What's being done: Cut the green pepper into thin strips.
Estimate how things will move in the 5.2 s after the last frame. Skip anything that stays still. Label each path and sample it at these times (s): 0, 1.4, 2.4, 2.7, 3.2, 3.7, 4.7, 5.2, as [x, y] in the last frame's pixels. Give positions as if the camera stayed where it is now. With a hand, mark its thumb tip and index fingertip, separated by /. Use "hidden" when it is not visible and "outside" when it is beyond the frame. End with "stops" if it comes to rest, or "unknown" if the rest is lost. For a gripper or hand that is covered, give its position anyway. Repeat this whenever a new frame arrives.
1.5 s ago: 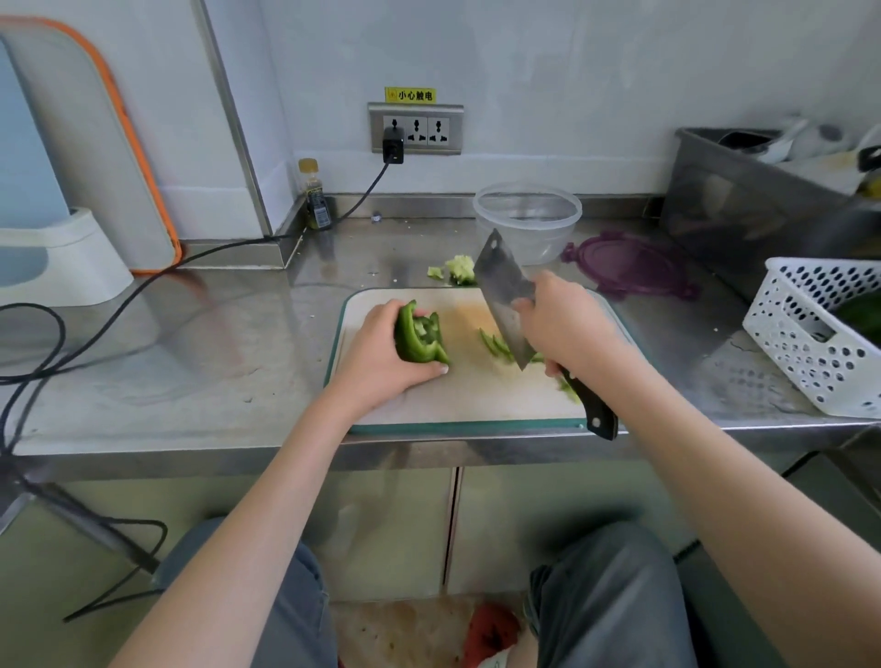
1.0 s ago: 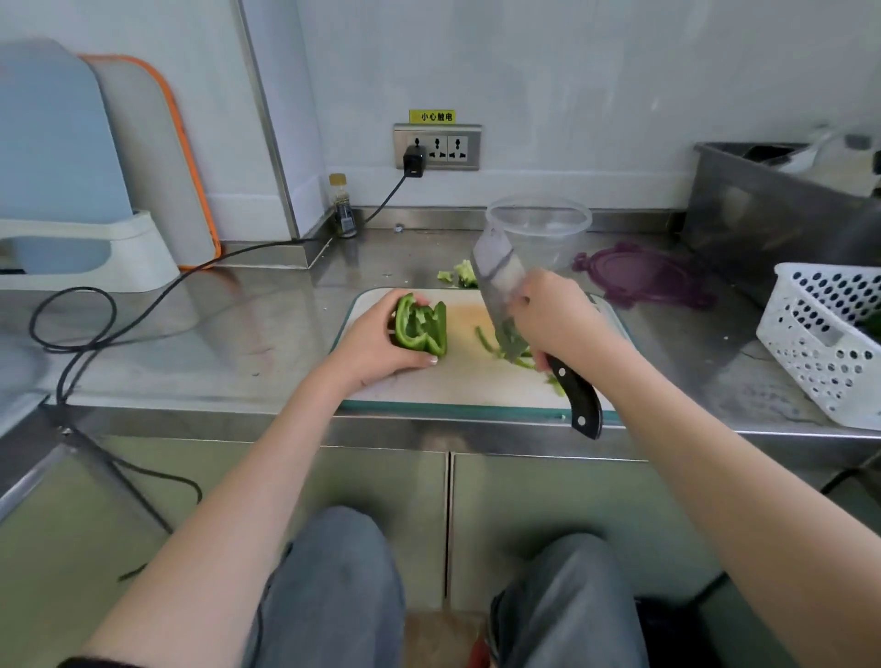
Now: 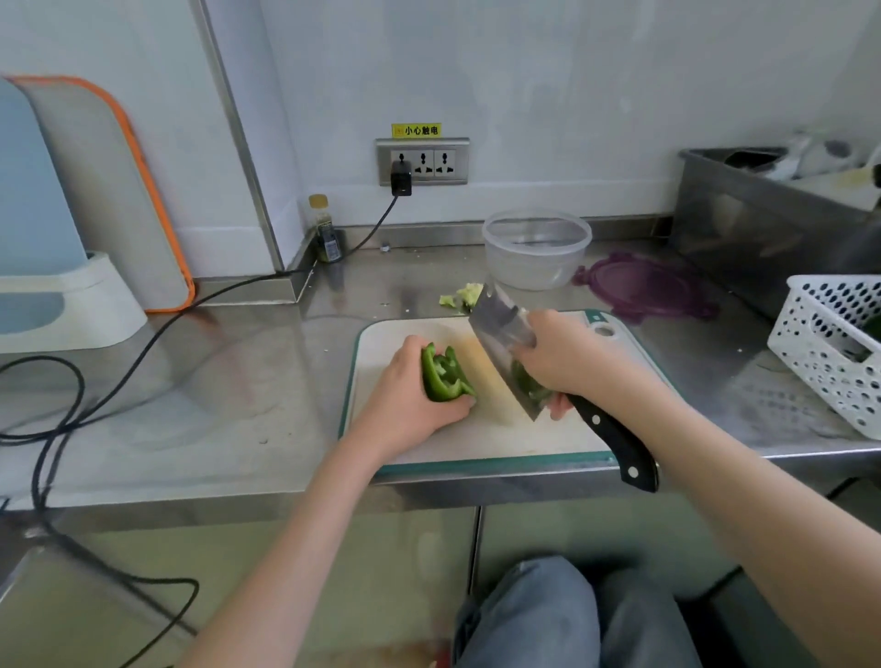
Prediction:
cleaver with black handle: [520, 361] [517, 342] [473, 363] [481, 362] [543, 339] [512, 361] [484, 348] [532, 349]
green bell pepper piece: [442, 373] [435, 368] [443, 373] [438, 369] [456, 366] [469, 376] [454, 374] [466, 381]
left hand: [473, 399]/[439, 358] [465, 391]/[435, 343] [470, 399]/[443, 358] [468, 396]/[437, 351] [492, 390]/[457, 350] [496, 396]/[472, 356] [490, 403]/[473, 360] [498, 422]/[465, 338]
right hand: [517, 342]/[526, 346] [503, 318]/[518, 332] [488, 389]/[483, 355] [479, 346]/[482, 345] [529, 304]/[543, 290] [507, 346]/[516, 345] [490, 356]/[490, 341] [519, 318]/[531, 317]

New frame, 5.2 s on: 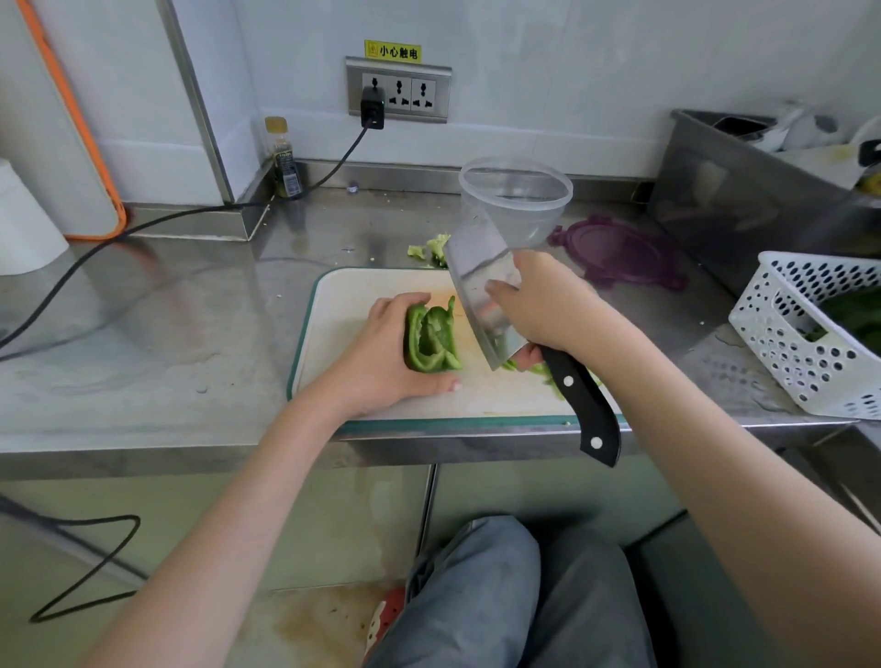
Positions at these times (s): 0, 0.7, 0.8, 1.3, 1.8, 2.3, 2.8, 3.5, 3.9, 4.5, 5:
cleaver with black handle: [501, 309] [470, 328] [466, 328] [449, 303] [486, 309] [552, 279] [492, 320] [500, 334] [530, 329] [486, 318] [472, 324]
green bell pepper piece: [429, 337] [430, 342] [430, 343] [428, 341] [412, 326] [442, 327] [442, 331] [384, 295] [412, 311] [429, 329] [431, 334]
left hand: [459, 382]/[431, 293] [462, 371]/[430, 311] [456, 369]/[429, 312] [443, 364]/[425, 306] [437, 347]/[413, 297] [470, 345]/[436, 307] [463, 344]/[432, 316] [393, 280]/[379, 279] [443, 301]/[411, 300] [434, 324]/[412, 321] [435, 333]/[411, 326]
right hand: [490, 274]/[503, 274] [467, 307]/[472, 315] [466, 308]/[473, 314] [450, 292]/[456, 302] [486, 306]/[492, 302] [542, 246]/[558, 255] [487, 292]/[496, 303] [496, 310]/[504, 318] [523, 297]/[525, 294] [481, 283]/[491, 288] [473, 302]/[477, 315]

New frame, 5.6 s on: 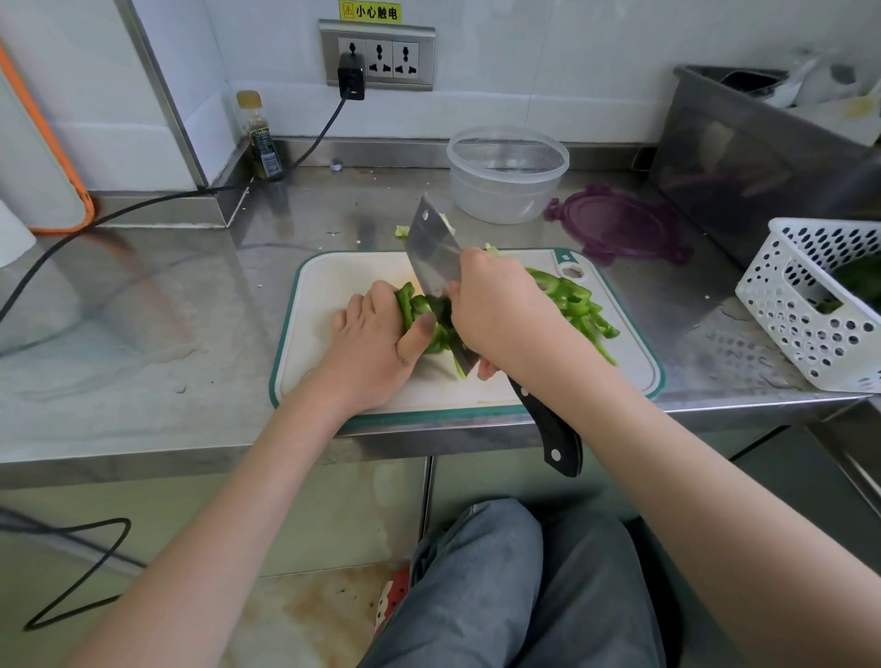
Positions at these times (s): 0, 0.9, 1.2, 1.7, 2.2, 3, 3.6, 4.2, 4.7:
cleaver with black handle: [454, 303] [439, 292] [508, 289] [509, 285] [507, 286] [460, 298] [441, 298] [436, 307] [508, 308]
left hand: [431, 317]/[401, 316] [423, 312]/[393, 306] [414, 307]/[398, 304] [427, 315]/[406, 309] [426, 315]/[408, 311] [436, 332]/[406, 302] [431, 329]/[404, 319] [430, 328]/[401, 316] [425, 319]/[410, 290]
right hand: [465, 315]/[465, 292] [448, 293]/[444, 273] [508, 270]/[512, 276] [496, 255]/[503, 270] [499, 250]/[505, 263] [459, 262]/[469, 273] [443, 287]/[446, 287] [441, 312]/[449, 299] [510, 279]/[521, 293]

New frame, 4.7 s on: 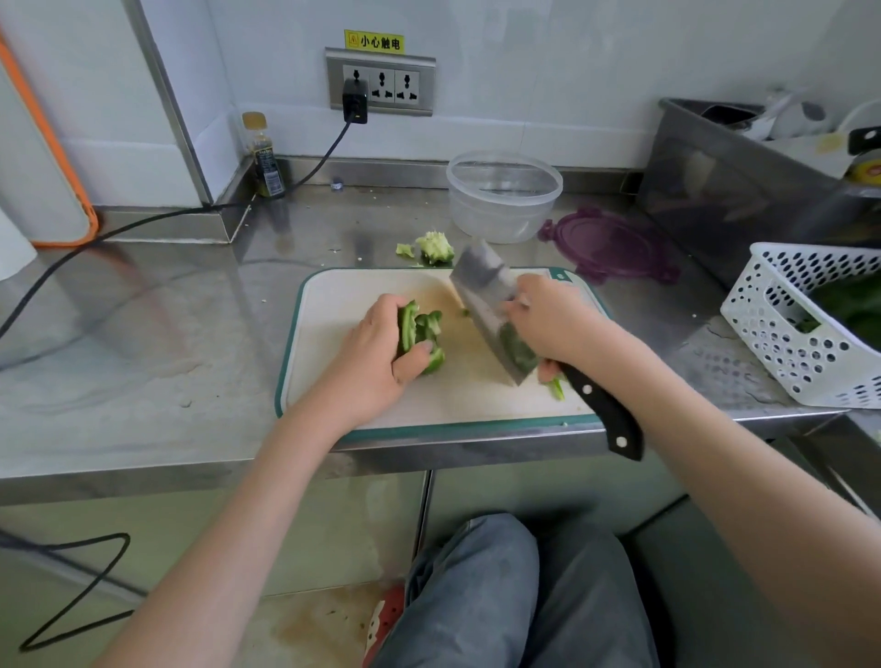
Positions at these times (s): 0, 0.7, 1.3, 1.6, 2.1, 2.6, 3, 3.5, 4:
cleaver with black handle: [507, 325] [474, 314] [459, 316] [450, 309] [440, 311] [439, 300] [463, 315] [504, 305] [482, 324]
green bell pepper piece: [420, 336] [430, 333] [427, 333] [426, 334] [422, 335] [423, 348] [419, 343] [435, 343] [438, 341]
left hand: [427, 336]/[412, 307] [434, 337]/[429, 299] [439, 338]/[426, 301] [438, 340]/[422, 306] [430, 343]/[414, 311] [410, 351]/[421, 325] [411, 340]/[414, 313] [449, 385]/[441, 305] [458, 370]/[442, 302]
right hand: [509, 297]/[519, 311] [479, 296]/[477, 289] [467, 328]/[467, 311] [466, 322]/[461, 306] [453, 309]/[451, 300] [448, 294]/[444, 291] [468, 298]/[471, 298] [501, 273]/[513, 278] [481, 302]/[491, 304]

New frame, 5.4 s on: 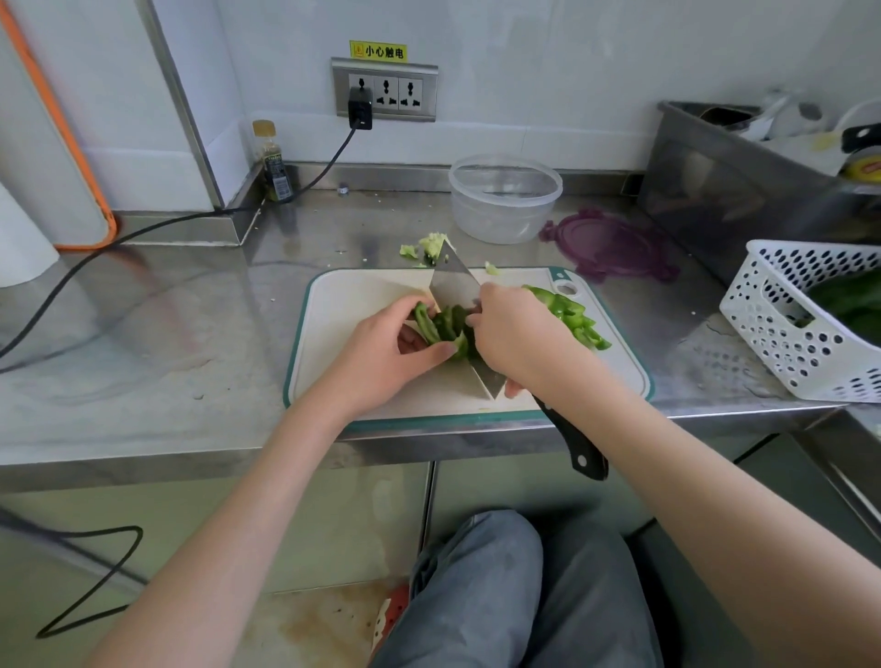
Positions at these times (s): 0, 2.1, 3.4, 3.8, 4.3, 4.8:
cleaver with black handle: [476, 331] [450, 304] [502, 302] [459, 305] [448, 300] [446, 300]
green bell pepper piece: [439, 328] [439, 330] [422, 332] stops
left hand: [454, 344]/[443, 307] [430, 340]/[425, 304] [421, 314]/[410, 299] [418, 311]/[405, 305] [410, 308]/[401, 307] [410, 306]/[400, 307]
right hand: [480, 312]/[480, 315] [453, 296]/[449, 308] [501, 285]/[505, 281] [461, 286]/[466, 293] [459, 293]/[462, 301] [451, 284]/[459, 294]

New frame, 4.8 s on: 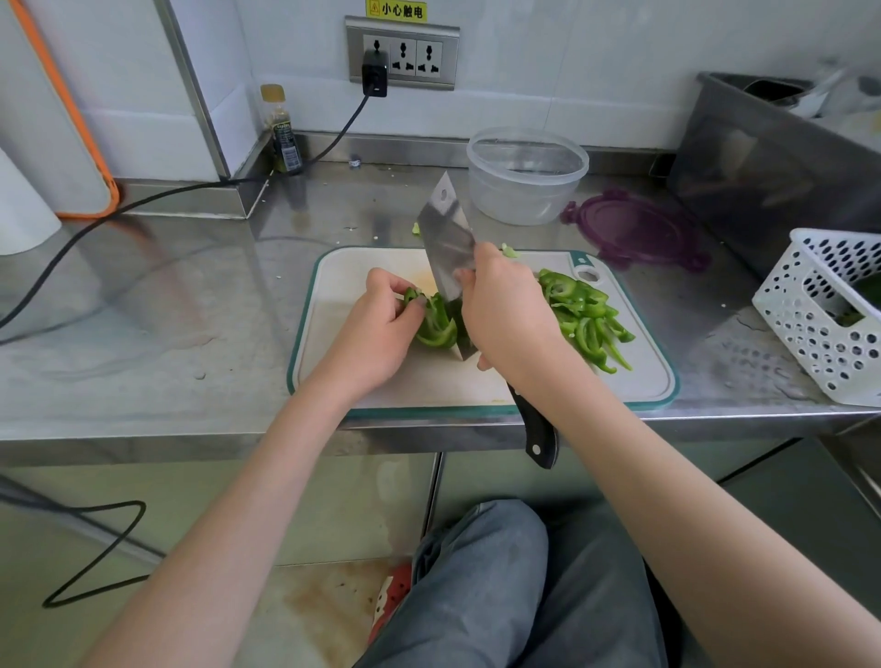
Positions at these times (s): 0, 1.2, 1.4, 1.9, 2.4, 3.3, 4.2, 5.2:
cleaver with black handle: [461, 284] [489, 276] [475, 280] [447, 295] [425, 272] [488, 296] [464, 298] [451, 298]
green bell pepper piece: [432, 318] [421, 316] [420, 316] [421, 318] [409, 315] [430, 319] [433, 321] [428, 326]
left hand: [422, 289]/[412, 290] [412, 294]/[403, 286] [413, 296]/[404, 286] [412, 299]/[402, 286] [411, 293]/[395, 283] [436, 312]/[414, 293] [438, 311]/[418, 291] [429, 305]/[415, 296]
right hand: [467, 268]/[475, 278] [495, 251]/[498, 259] [478, 248]/[481, 260] [450, 301]/[454, 289] [437, 281]/[430, 264] [488, 271]/[498, 264] [462, 314]/[471, 287] [455, 278]/[460, 291]

